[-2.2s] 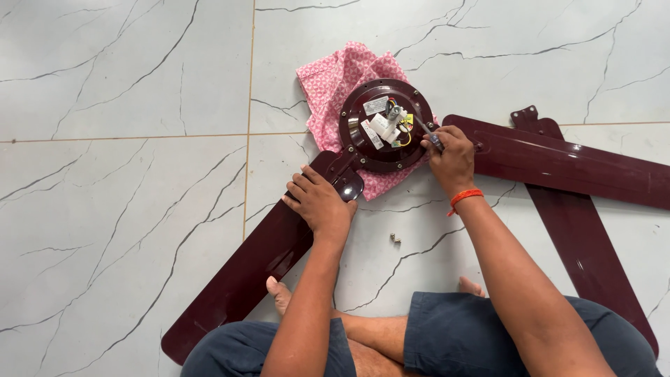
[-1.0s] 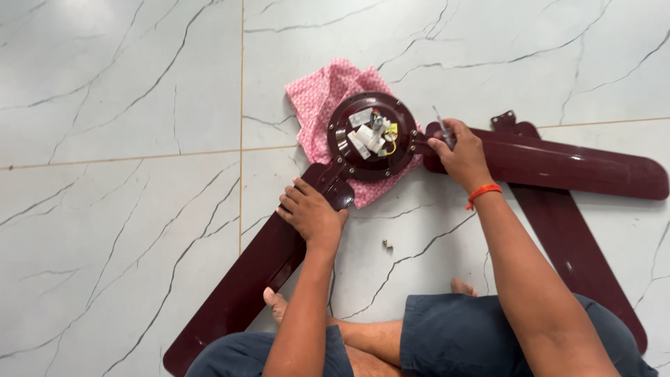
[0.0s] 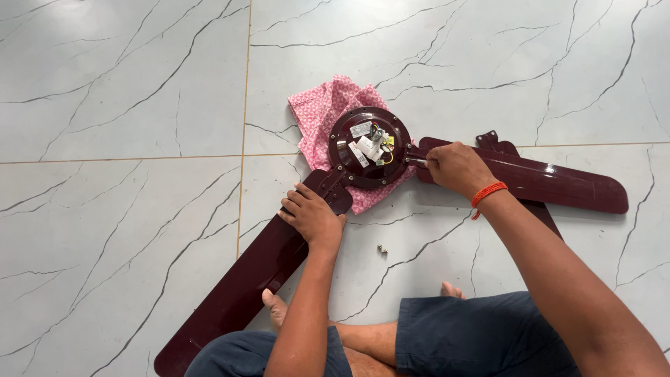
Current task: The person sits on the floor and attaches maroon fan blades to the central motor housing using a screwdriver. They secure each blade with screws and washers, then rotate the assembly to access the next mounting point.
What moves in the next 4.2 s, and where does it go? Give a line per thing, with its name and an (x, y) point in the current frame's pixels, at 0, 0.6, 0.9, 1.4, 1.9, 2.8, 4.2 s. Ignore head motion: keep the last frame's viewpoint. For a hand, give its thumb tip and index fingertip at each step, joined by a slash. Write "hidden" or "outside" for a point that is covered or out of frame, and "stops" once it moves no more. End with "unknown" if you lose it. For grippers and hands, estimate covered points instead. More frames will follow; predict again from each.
right hand: (430, 161)/(429, 162) (424, 162)/(430, 163) (425, 154)/(429, 160) (425, 163)/(426, 158) (416, 157)/(419, 159) (427, 164)/(428, 156) (427, 163)/(431, 163)

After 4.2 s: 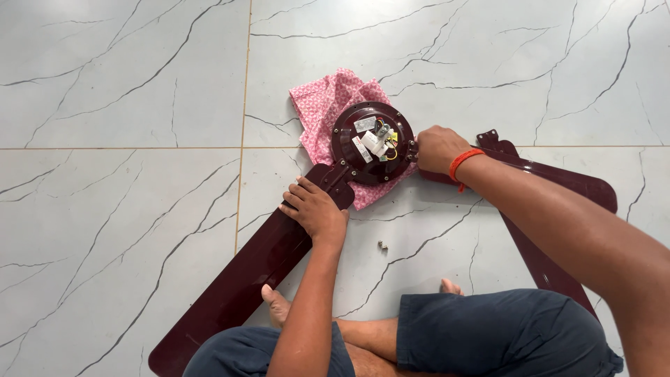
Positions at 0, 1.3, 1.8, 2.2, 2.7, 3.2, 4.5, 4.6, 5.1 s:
right hand: (428, 157)/(431, 157) (426, 153)/(440, 159) (429, 159)/(435, 156) (432, 157)/(442, 163) (428, 156)/(432, 154) (427, 143)/(430, 148) (424, 152)/(428, 152) (423, 151)/(430, 153) (432, 156)/(441, 159)

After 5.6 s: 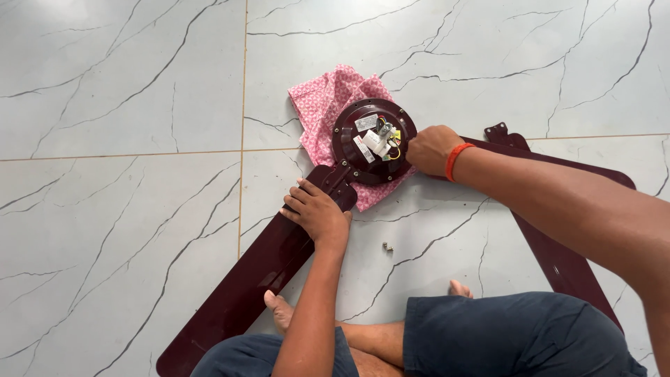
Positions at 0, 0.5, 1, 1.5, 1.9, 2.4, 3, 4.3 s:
right hand: (424, 156)/(430, 162) (444, 162)/(445, 164) (430, 148)/(437, 149) (432, 155)/(444, 155) (429, 155)/(442, 158) (424, 152)/(424, 158) (421, 155)/(423, 151) (494, 198)/(491, 191)

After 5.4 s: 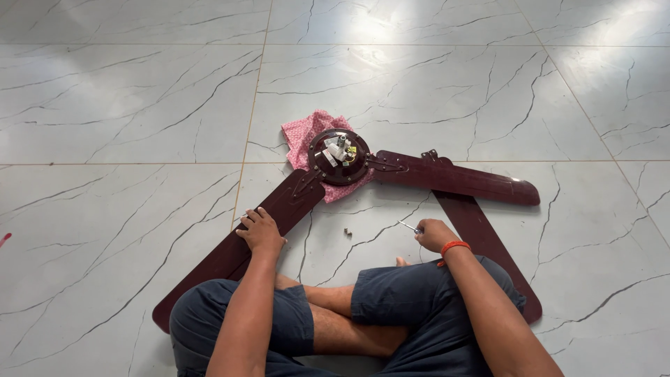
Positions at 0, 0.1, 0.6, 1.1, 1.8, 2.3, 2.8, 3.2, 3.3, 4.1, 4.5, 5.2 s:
screwdriver: (415, 229) (413, 229) (412, 231) (413, 230) (442, 198) (444, 204) (424, 220) (419, 232) (419, 232) (420, 232) (411, 217) (409, 217)
left hand: (286, 242)/(259, 207) (286, 242)/(258, 207) (276, 239)/(256, 205) (270, 229)/(256, 205) (282, 214)/(267, 214) (295, 220)/(271, 200) (299, 221)/(272, 199) (300, 222)/(275, 201) (300, 222)/(276, 201) (300, 223)/(277, 203) (303, 223)/(283, 202) (307, 225)/(291, 203)
right hand: (417, 235)/(418, 232) (416, 235)/(417, 232) (414, 237)/(416, 234) (416, 236)/(418, 233) (442, 216)/(441, 208) (445, 217)/(445, 211) (431, 233)/(432, 231) (417, 243)/(423, 244) (417, 243)/(423, 244) (417, 245)/(424, 244) (398, 229)/(417, 226) (396, 222)/(408, 230)

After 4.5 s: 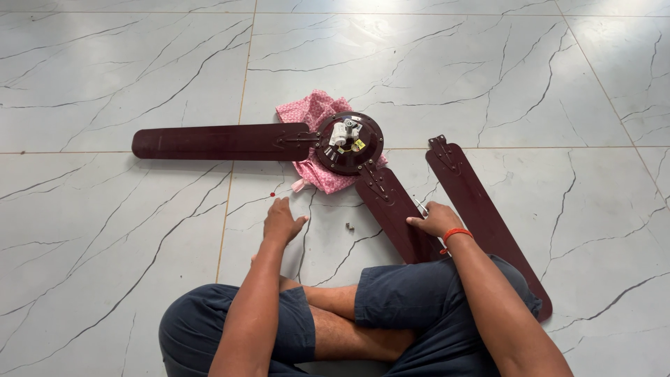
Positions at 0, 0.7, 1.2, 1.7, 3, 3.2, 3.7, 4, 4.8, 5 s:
maroon fan motor with two attached blades: (349, 143) (349, 144) (348, 145) (348, 145) (344, 146) (344, 146) (344, 146) (343, 147) (341, 146) (335, 141)
separate maroon fan blade: (485, 218) (485, 218) (485, 218) (485, 218) (464, 205) (461, 204) (471, 226) stops
screwdriver: (422, 208) (420, 209) (419, 209) (417, 209) (469, 196) (472, 195) (398, 174) (386, 180) (385, 178) (381, 172)
left hand: (307, 219)/(285, 197) (312, 222)/(293, 198) (312, 224)/(294, 200) (313, 224)/(295, 200) (314, 225)/(299, 201) (313, 225)/(299, 201) (328, 217)/(308, 187) (338, 218)/(315, 185) (339, 226)/(317, 188) (337, 227)/(317, 188)
right hand: (409, 222)/(428, 218) (407, 216)/(419, 223) (405, 213)/(417, 219) (403, 215)/(419, 221) (447, 216)/(479, 203) (447, 218)/(481, 206) (395, 179)/(399, 179) (380, 184)/(382, 173) (377, 185)/(377, 177) (371, 179)/(373, 171)

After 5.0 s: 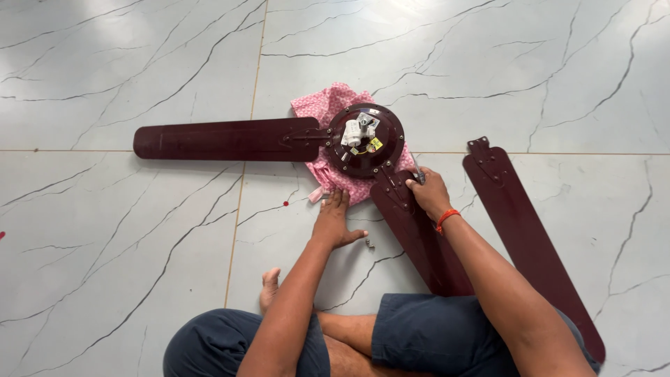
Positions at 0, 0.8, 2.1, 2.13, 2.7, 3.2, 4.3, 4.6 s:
maroon fan motor with two attached blades: (364, 139) (342, 121) (352, 126) stops
separate maroon fan blade: (529, 237) (529, 237) (530, 232) (530, 232) (528, 232) (530, 233) (536, 217) (564, 233)
screwdriver: (419, 173) (391, 155) (552, 222) (551, 222) (542, 219) (545, 220) (547, 195) (540, 208)
left hand: (366, 235)/(343, 190) (360, 236)/(338, 188) (371, 262)/(355, 225) (371, 262)/(354, 225) (368, 262)/(353, 224) (369, 262)/(354, 223) (376, 258)/(360, 221) (385, 238)/(353, 194)
right hand: (407, 182)/(409, 171) (385, 162)/(394, 156) (519, 249)/(551, 242) (519, 249)/(550, 242) (516, 246)/(548, 236) (518, 247)/(549, 240) (542, 210)/(547, 209) (542, 218)/(543, 214)

